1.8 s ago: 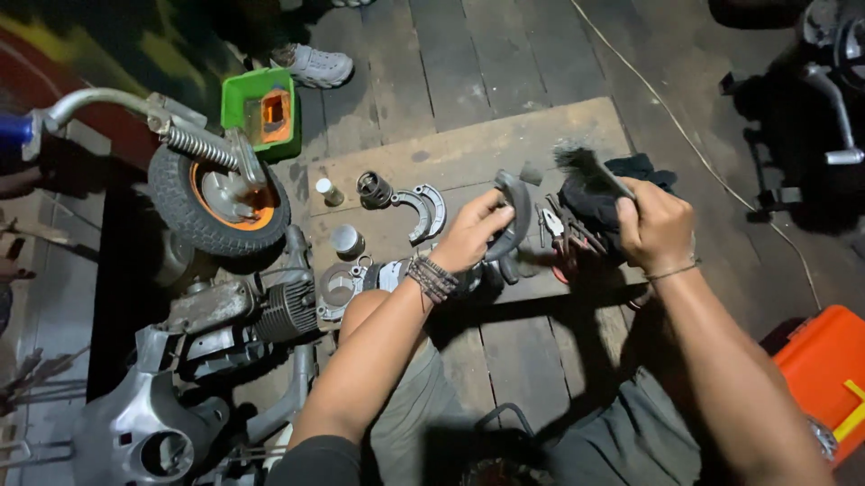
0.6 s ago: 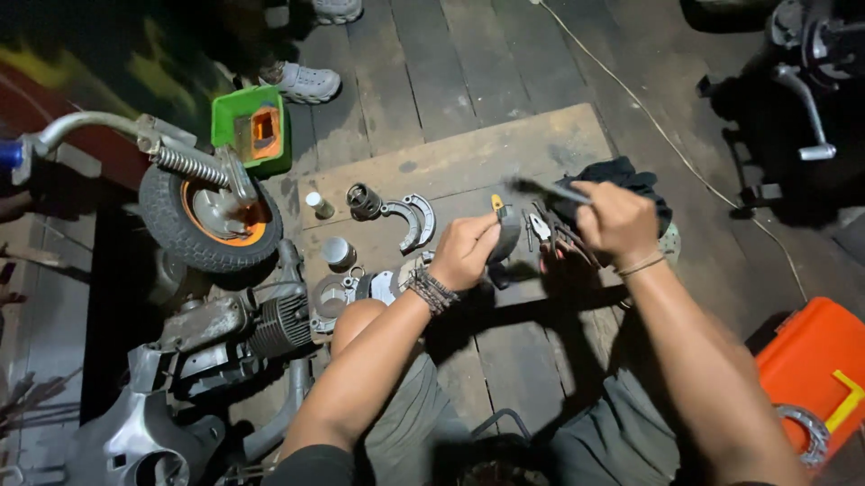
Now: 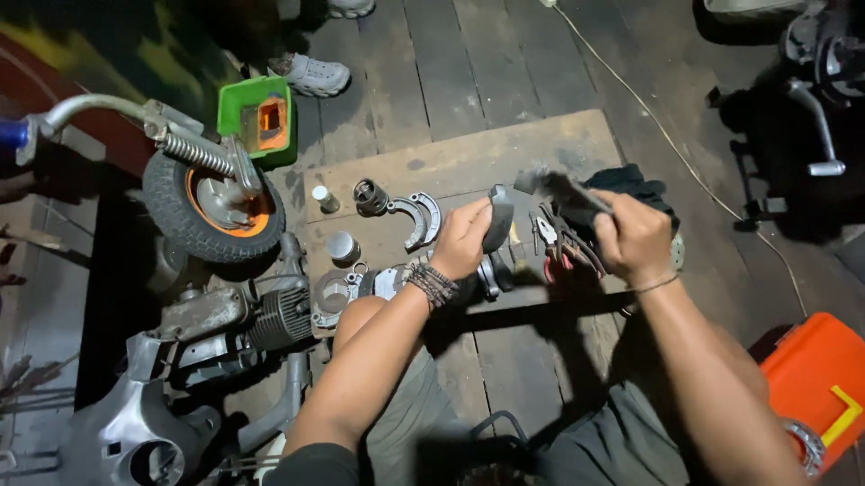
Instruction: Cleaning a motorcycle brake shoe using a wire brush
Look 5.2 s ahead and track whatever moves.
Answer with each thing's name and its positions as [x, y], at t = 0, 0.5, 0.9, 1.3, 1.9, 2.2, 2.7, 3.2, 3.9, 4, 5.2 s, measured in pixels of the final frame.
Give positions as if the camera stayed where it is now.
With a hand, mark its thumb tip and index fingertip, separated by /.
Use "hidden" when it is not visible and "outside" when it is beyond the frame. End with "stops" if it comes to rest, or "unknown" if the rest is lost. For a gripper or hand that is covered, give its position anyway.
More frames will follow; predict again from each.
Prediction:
curved brake shoe with dark lining: [500, 219] [516, 224] [523, 231] [519, 231] [501, 207] [494, 214] [511, 217] [496, 197] [482, 197] stops
wire brush: [570, 192] [584, 195] [588, 186] [568, 193] [523, 223] [552, 198] [552, 201] [522, 219] [554, 195] [534, 207] [556, 189]
left hand: [483, 209]/[503, 212] [508, 225]/[502, 233] [515, 233]/[502, 241] [511, 231]/[505, 240] [509, 218]/[511, 213] [486, 204]/[498, 197] [501, 193]/[514, 192] [487, 195]/[493, 188] [468, 183]/[477, 173] [472, 185]/[481, 176] [460, 180]/[470, 173]
right hand: [599, 216]/[590, 198] [604, 214]/[587, 194] [607, 208]/[597, 191] [591, 215]/[583, 196] [550, 238]/[540, 215] [582, 218]/[573, 194] [574, 224]/[562, 204] [551, 232]/[540, 209] [575, 216]/[567, 197] [562, 229]/[552, 210] [578, 208]/[573, 191]

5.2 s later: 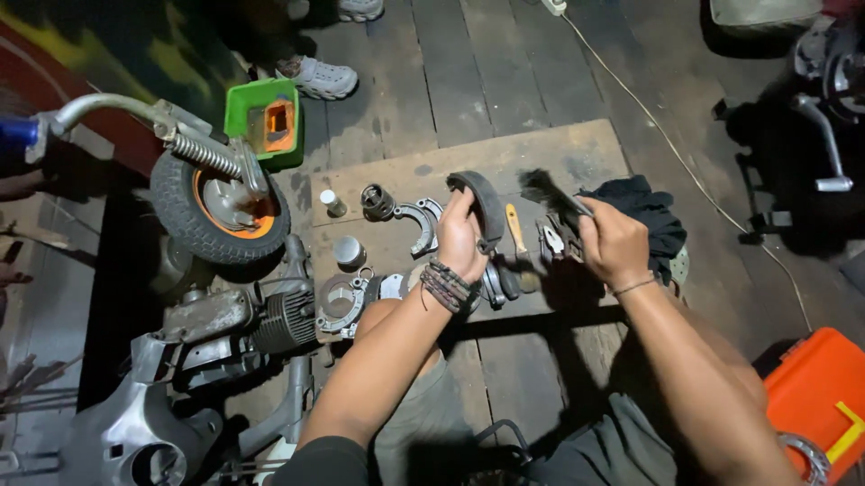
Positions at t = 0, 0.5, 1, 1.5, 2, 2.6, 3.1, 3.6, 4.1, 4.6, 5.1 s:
curved brake shoe with dark lining: [488, 204] [524, 221] [530, 236] [526, 235] [530, 238] [528, 226] [525, 232] [535, 238] [540, 236] [545, 237] [539, 234]
wire brush: [564, 198] [591, 184] [566, 211] [562, 214] [571, 193] [584, 184] [563, 208] [571, 199] [568, 189] [582, 180] [588, 177]
left hand: [468, 187]/[477, 181] [512, 209]/[522, 197] [521, 230]/[535, 208] [516, 232]/[526, 231] [518, 240]/[517, 245] [521, 229]/[529, 230] [519, 228]/[514, 237] [528, 239]/[522, 244] [534, 247]/[520, 249] [540, 250]/[529, 251] [533, 243]/[523, 246]
right hand: [586, 218]/[580, 201] [608, 212]/[602, 189] [595, 235]/[586, 205] [584, 235]/[574, 210] [598, 223]/[593, 200] [608, 216]/[600, 199] [591, 233]/[582, 214] [592, 230]/[580, 208] [596, 220]/[597, 187] [605, 212]/[598, 188] [612, 215]/[600, 190]

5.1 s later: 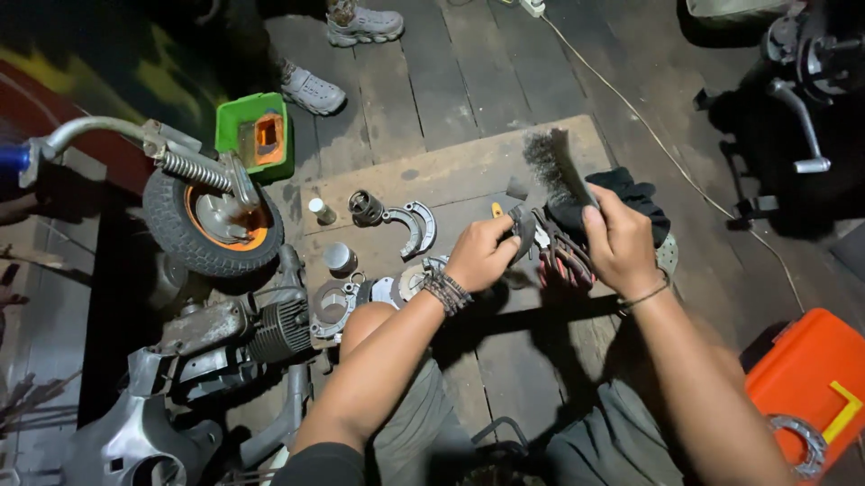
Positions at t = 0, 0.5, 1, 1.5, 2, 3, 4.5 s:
curved brake shoe with dark lining: [523, 231] [523, 239] [524, 234] [522, 233] [521, 233] [520, 231] [504, 217]
wire brush: [568, 173] [545, 206] [550, 192] [554, 185] [558, 180] [549, 194] [560, 177]
left hand: [518, 240]/[509, 244] [520, 238]/[508, 245] [519, 243]/[505, 249] [517, 242]/[503, 246] [517, 243]/[504, 246] [515, 241]/[505, 246] [491, 221]/[503, 215]
right hand: [592, 209]/[580, 186] [566, 224]/[552, 204] [568, 220]/[557, 206] [583, 211]/[577, 195] [585, 217]/[570, 205] [570, 222]/[557, 215] [584, 215]/[571, 198]

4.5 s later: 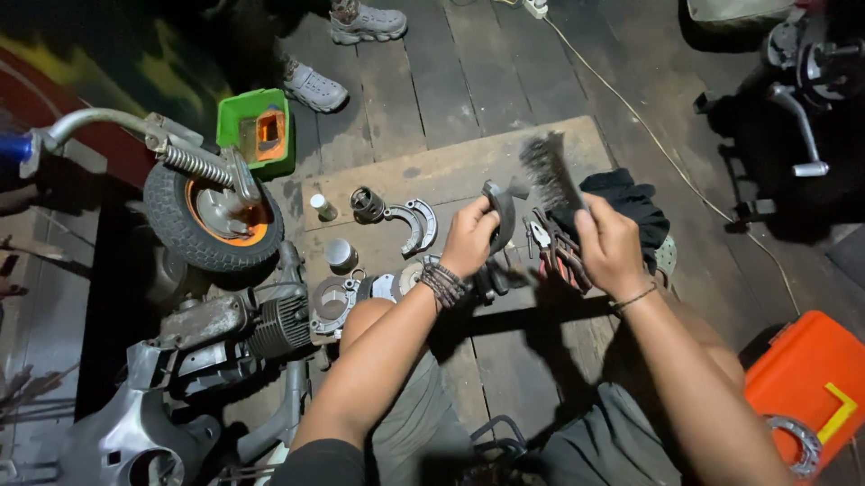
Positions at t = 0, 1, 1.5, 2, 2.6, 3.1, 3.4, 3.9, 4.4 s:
curved brake shoe with dark lining: [504, 215] [496, 219] [496, 215] [493, 215] [492, 211] [489, 212] [485, 211] [492, 207] [480, 208]
wire brush: [561, 175] [530, 198] [536, 187] [545, 188] [526, 221] [532, 211] [537, 207] [534, 231] [546, 220]
left hand: [491, 218]/[503, 213] [483, 215]/[495, 208] [484, 208]/[496, 194] [482, 207]/[492, 195] [472, 202]/[479, 193] [478, 201]/[482, 188] [474, 199]/[478, 186] [484, 191]/[491, 180] [472, 193]/[479, 184]
right hand: [584, 212]/[571, 196] [554, 226]/[547, 204] [563, 217]/[557, 192] [568, 221]/[561, 198] [552, 234]/[545, 211] [563, 221]/[550, 208] [572, 219]/[560, 207] [555, 231]/[558, 222] [570, 223]/[581, 225]

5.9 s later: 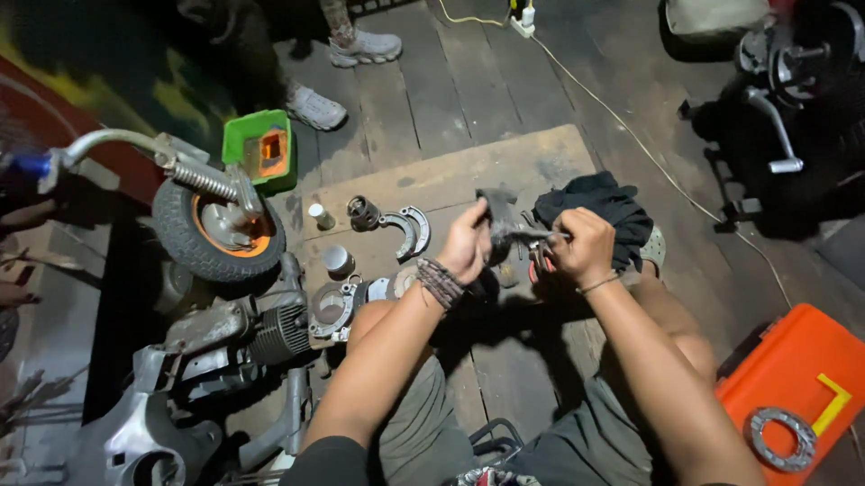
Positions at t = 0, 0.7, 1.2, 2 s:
curved brake shoe with dark lining: [499, 221] [476, 201] [475, 203] [401, 226]
wire brush: [528, 234] [542, 193] [537, 228] [505, 205]
left hand: [488, 192]/[510, 196] [455, 178]/[477, 176] [454, 182]/[477, 178] [403, 222]/[390, 218]
right hand: [543, 238]/[557, 235] [561, 200]/[580, 205] [550, 237]/[571, 224] [526, 224]/[539, 220]

